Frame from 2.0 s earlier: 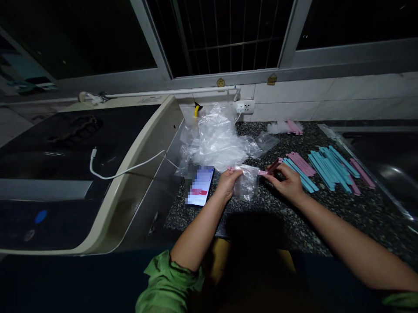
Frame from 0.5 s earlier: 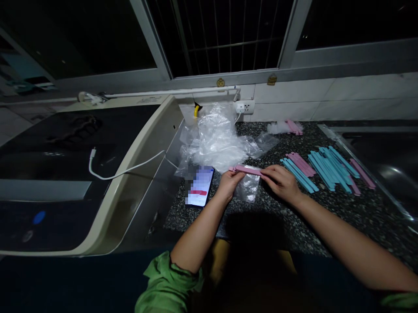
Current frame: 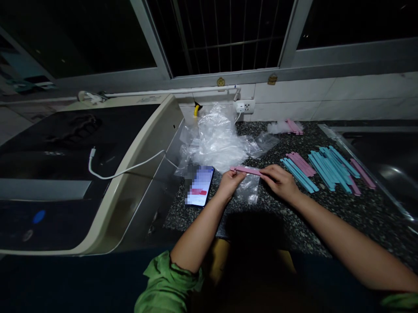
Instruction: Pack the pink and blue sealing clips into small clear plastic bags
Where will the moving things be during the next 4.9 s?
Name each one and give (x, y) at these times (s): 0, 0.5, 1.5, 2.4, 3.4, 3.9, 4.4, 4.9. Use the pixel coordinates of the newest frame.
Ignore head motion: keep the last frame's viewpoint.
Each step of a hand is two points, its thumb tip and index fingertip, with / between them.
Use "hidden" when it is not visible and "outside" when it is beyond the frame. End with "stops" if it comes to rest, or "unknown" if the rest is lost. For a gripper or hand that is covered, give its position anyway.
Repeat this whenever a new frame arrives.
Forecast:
pink sealing clip: (247, 170) (248, 170) (248, 171) (253, 175) (257, 175) (257, 175) (261, 167) (261, 165)
small clear plastic bag: (247, 188) (247, 188) (245, 186) (249, 190) (250, 190) (250, 190) (256, 180) (257, 178)
left hand: (248, 173)/(246, 175) (249, 174)/(246, 172) (243, 168)/(242, 173) (251, 174)/(249, 175) (250, 174)/(246, 176) (249, 174)/(246, 177) (255, 178)/(250, 183) (257, 182)/(253, 178)
right hand: (262, 176)/(257, 172) (263, 175)/(258, 172) (263, 175)/(259, 173) (261, 175)/(261, 175) (260, 180)/(261, 178) (259, 179)/(260, 178) (265, 173)/(265, 172) (268, 170)/(267, 169)

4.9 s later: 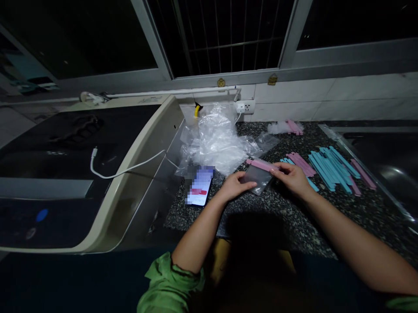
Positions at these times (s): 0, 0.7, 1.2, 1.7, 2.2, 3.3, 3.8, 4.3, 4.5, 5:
pink sealing clip: (261, 165) (252, 168) (242, 165) (249, 169) (266, 156) (293, 124) stops
small clear plastic bag: (257, 178) (250, 181) (242, 178) (247, 181) (261, 169) (282, 126) (279, 127) stops
small clear plastic bag: hidden hidden hidden hidden hidden (257, 146) (257, 149) (252, 153) (255, 151) (260, 166)
left hand: (257, 182)/(253, 178) (243, 169)/(241, 170) (235, 167)/(234, 167) (242, 168)/(239, 171) (266, 162)/(261, 161) (287, 128)/(282, 124) (267, 126)/(266, 132) (250, 141)/(251, 140) (252, 138)/(253, 139) (251, 166)/(250, 167)
right hand: (268, 170)/(267, 169) (257, 180)/(260, 181) (263, 173)/(263, 173) (262, 174)/(261, 169) (278, 162)/(278, 159) (292, 128)/(296, 129) (286, 129)/(286, 132) (255, 145)/(258, 148) (260, 142)/(260, 145) (273, 169)/(271, 168)

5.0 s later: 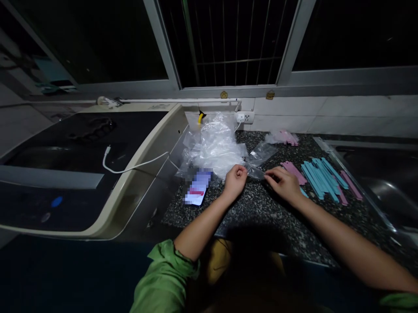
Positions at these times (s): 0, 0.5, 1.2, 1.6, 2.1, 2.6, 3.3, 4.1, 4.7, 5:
small clear plastic bag: (255, 173) (254, 177) (253, 177) (253, 177) (253, 177) (253, 178) (262, 178) (261, 181) (258, 179) (257, 178)
left hand: (246, 172)/(245, 173) (245, 178)/(245, 178) (242, 175)/(243, 176) (241, 176)/(241, 177) (239, 178)/(238, 177) (242, 174)/(239, 178) (251, 183)/(249, 185) (247, 185)/(248, 181) (246, 179)/(247, 182) (244, 176)/(243, 180)
right hand: (265, 176)/(263, 175) (264, 181)/(263, 182) (265, 181)/(264, 181) (264, 182)/(264, 182) (266, 182)/(266, 183) (268, 182)/(266, 181) (275, 173)/(271, 173) (272, 178)/(271, 181) stops

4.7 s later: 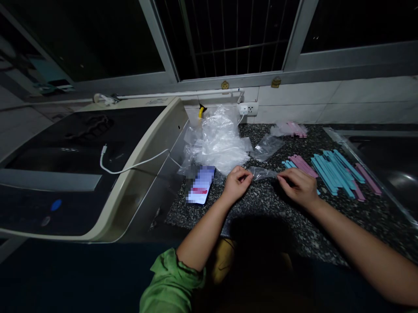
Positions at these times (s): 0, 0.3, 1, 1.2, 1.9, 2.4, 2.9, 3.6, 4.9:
small clear plastic bag: (264, 174) (263, 173) (263, 174) (262, 175) (260, 172) (261, 172) (265, 176) (265, 178) (268, 189)
left hand: (252, 175)/(253, 178) (249, 172)/(249, 175) (247, 171)/(245, 174) (252, 176)/(249, 166) (244, 169)/(244, 171) (244, 168)/(243, 171) (253, 176)/(254, 178) (259, 180)/(255, 175) (245, 170)/(241, 163)
right hand: (278, 177)/(277, 179) (280, 176)/(278, 178) (282, 175)/(279, 177) (281, 175)/(279, 178) (278, 176)/(277, 178) (279, 175)/(279, 179) (276, 178)/(274, 169) (277, 177)/(276, 179) (276, 176)/(278, 180)

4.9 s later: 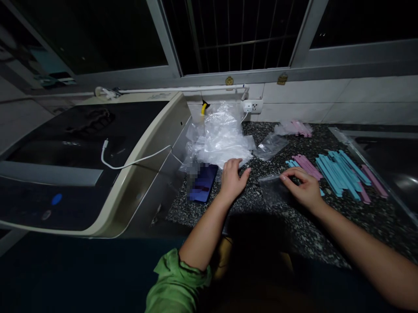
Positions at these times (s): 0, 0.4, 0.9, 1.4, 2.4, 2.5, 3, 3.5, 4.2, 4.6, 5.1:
small clear plastic bag: (272, 189) (271, 189) (264, 191) stops
left hand: (249, 169)/(244, 161) (261, 176)/(260, 179) (261, 177)/(257, 179) (266, 181)/(260, 182) (267, 183)/(261, 182) (267, 183)/(261, 184) (266, 183)/(262, 185) (265, 183)/(262, 184) (265, 181)/(260, 182) (265, 181)/(259, 182) (267, 184)/(262, 185)
right hand: (281, 176)/(282, 179) (280, 174)/(281, 178) (273, 180)/(274, 183) (273, 181)/(274, 186) (272, 182)/(273, 186) (272, 182)/(273, 186) (272, 182)/(272, 187) (271, 182)/(273, 188) (273, 181)/(276, 187) (273, 181)/(275, 187) (271, 182)/(272, 187)

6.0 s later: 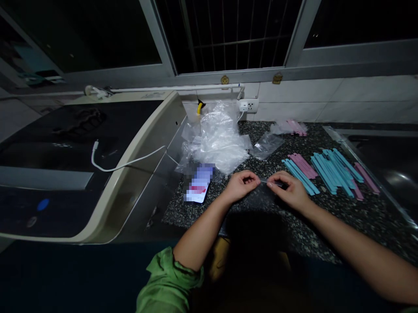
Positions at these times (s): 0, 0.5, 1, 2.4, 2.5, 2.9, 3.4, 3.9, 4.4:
small clear plastic bag: (263, 193) (264, 191) (264, 192) (253, 175) (253, 175) (253, 175) (253, 176) (253, 179) (256, 177)
pink sealing clip: hidden hidden hidden (303, 161) (303, 161) (306, 160) (290, 155) (263, 171) (261, 180)
left hand: (263, 182)/(258, 183) (266, 188)/(261, 189) (263, 188)/(262, 190) (250, 171)/(247, 174) (250, 171)/(247, 174) (250, 172)/(247, 174) (250, 172)/(247, 174) (251, 175)/(250, 172) (253, 177)/(253, 175)
right hand: (268, 182)/(269, 183) (270, 179)/(272, 185) (269, 181)/(270, 184) (309, 163)/(311, 165) (307, 164)/(310, 167) (306, 163)/(312, 166) (292, 158)/(294, 162) (265, 176)/(267, 178) (263, 183)/(263, 186)

